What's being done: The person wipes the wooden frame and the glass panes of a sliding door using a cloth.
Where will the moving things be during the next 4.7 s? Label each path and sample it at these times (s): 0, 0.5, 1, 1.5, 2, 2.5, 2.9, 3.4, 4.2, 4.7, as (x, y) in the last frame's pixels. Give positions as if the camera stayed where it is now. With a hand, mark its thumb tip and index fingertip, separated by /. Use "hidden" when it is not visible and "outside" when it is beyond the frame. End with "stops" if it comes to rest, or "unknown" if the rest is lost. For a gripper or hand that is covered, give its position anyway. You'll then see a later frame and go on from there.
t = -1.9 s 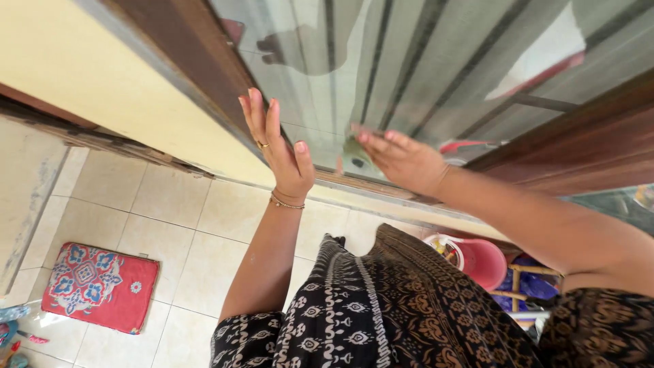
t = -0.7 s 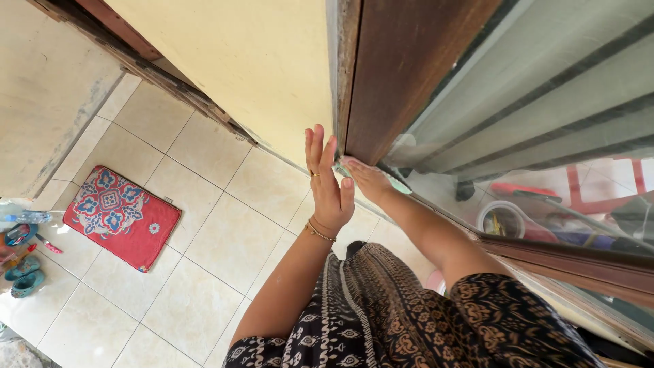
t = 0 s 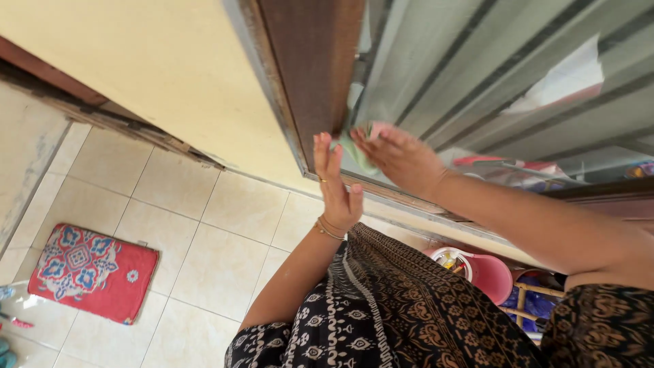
green and pink cloth: (360, 149) (387, 113) (397, 86) (381, 123) (415, 119) (418, 148) (374, 159) (342, 45) (338, 156) (329, 56)
left hand: (359, 184)/(339, 145) (407, 186)/(375, 123) (436, 104)/(421, 61) (404, 142)/(394, 112) (442, 135)/(447, 108) (445, 163)/(454, 146) (394, 163)/(401, 147) (376, 47)/outside (366, 149)/(346, 129) (363, 51)/(355, 3)
right hand: (382, 163)/(359, 139) (406, 167)/(390, 147) (488, 227)/(489, 217) (538, 172)/(554, 147) (523, 166)/(531, 143) (523, 171)/(531, 149) (523, 169)/(532, 149) (521, 177)/(531, 158) (516, 183)/(533, 166) (506, 173)/(521, 155)

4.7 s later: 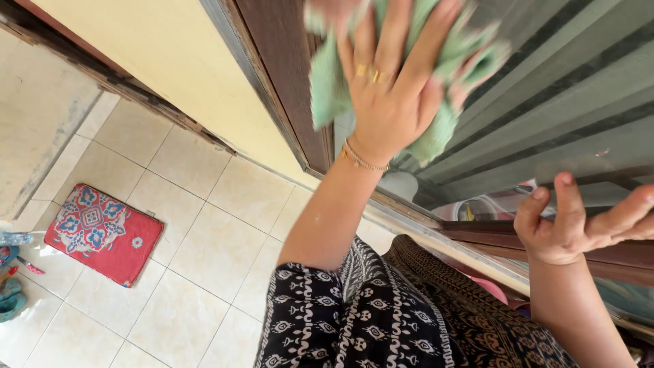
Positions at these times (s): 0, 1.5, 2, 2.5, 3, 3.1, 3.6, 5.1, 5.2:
green and pink cloth: (399, 66) (400, 57) (424, 156) (541, 112) (498, 180) (463, 194) outside (518, 105) (513, 103)
left hand: (432, 65)/(437, 19) (455, 48)/outside (460, 177)/(483, 160) (573, 156)/(639, 126) (509, 213)/(536, 202) (473, 218)/(491, 213) (630, 203)/outside (538, 144)/(562, 101) (541, 134)/(566, 92)
right hand: (543, 199)/(563, 183) (519, 188)/(515, 170) (540, 204)/(534, 183) (551, 211)/(546, 189) (629, 277)/(638, 259) (629, 274)/(639, 258) (612, 273)/(623, 260) (513, 238)/(511, 232) (515, 236)/(512, 230)

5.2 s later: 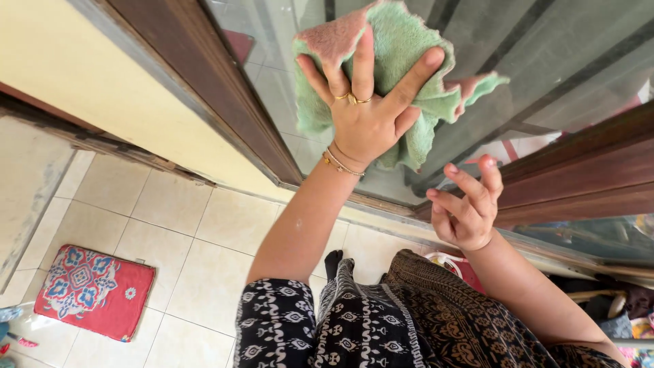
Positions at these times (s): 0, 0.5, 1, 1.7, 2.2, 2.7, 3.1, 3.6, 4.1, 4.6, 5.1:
green and pink cloth: (388, 78) (333, 168) (304, 63) (310, 169) (331, 175) (323, 69) (362, 111) (396, 171) (492, 133) (408, 189) (399, 183)
left hand: (419, 100)/(424, 60) (340, 164)/(325, 146) (329, 46)/(301, 9) (304, 159)/(298, 149) (303, 164)/(307, 164) (355, 75)/(320, 39) (402, 131)/(402, 106) (419, 171)/(433, 159) (505, 154)/(528, 144) (425, 199)/(418, 200) (413, 197)/(421, 188)
right hand: (439, 194)/(433, 190) (432, 156)/(428, 146) (427, 150)/(421, 139) (405, 147)/(403, 142) (375, 139)/(371, 127) (424, 184)/(419, 169) (533, 196)/(537, 177) (518, 173)/(521, 159) (560, 215)/(623, 193) (578, 214)/(648, 191) (563, 171)/(576, 154)

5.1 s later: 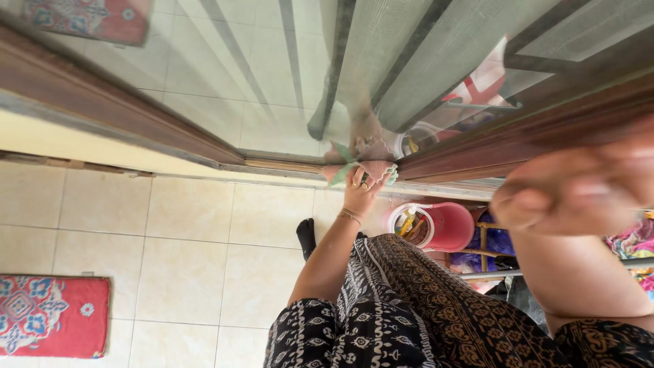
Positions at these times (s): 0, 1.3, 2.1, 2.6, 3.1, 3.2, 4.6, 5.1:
green and pink cloth: (362, 172) (526, 88) (330, 139) (279, 153) (297, 170) (300, 173) (558, 114) (474, 172)
left hand: (378, 184)/(385, 175) (365, 185)/(393, 139) (207, 182)/(193, 156) (191, 193)/(191, 155) (212, 184)/(202, 148) (215, 183)/(203, 148) (450, 204)/(467, 167) (473, 202)/(494, 165)
right hand: (522, 185)/(534, 172) (506, 83)/(488, 40) unknown

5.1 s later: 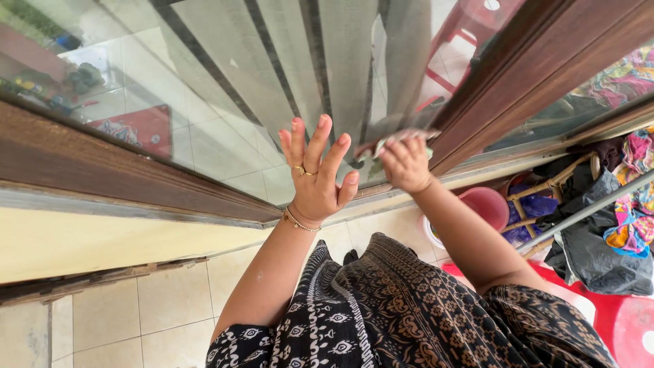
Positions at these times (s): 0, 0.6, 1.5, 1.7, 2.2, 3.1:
green and pink cloth: (396, 142) (566, 50) (606, 52) (507, 130) (440, 178) (472, 154)
left hand: (356, 170)/(349, 134) (477, 149)/(509, 117) (492, 150)/(518, 109) (497, 155)/(524, 114) (502, 152)/(528, 116) (485, 155)/(509, 126)
right hand: (387, 154)/(381, 145) (534, 85)/(610, 50) (561, 78)/(625, 72) (484, 139)/(517, 134) (443, 176)/(453, 175) (471, 151)/(487, 142)

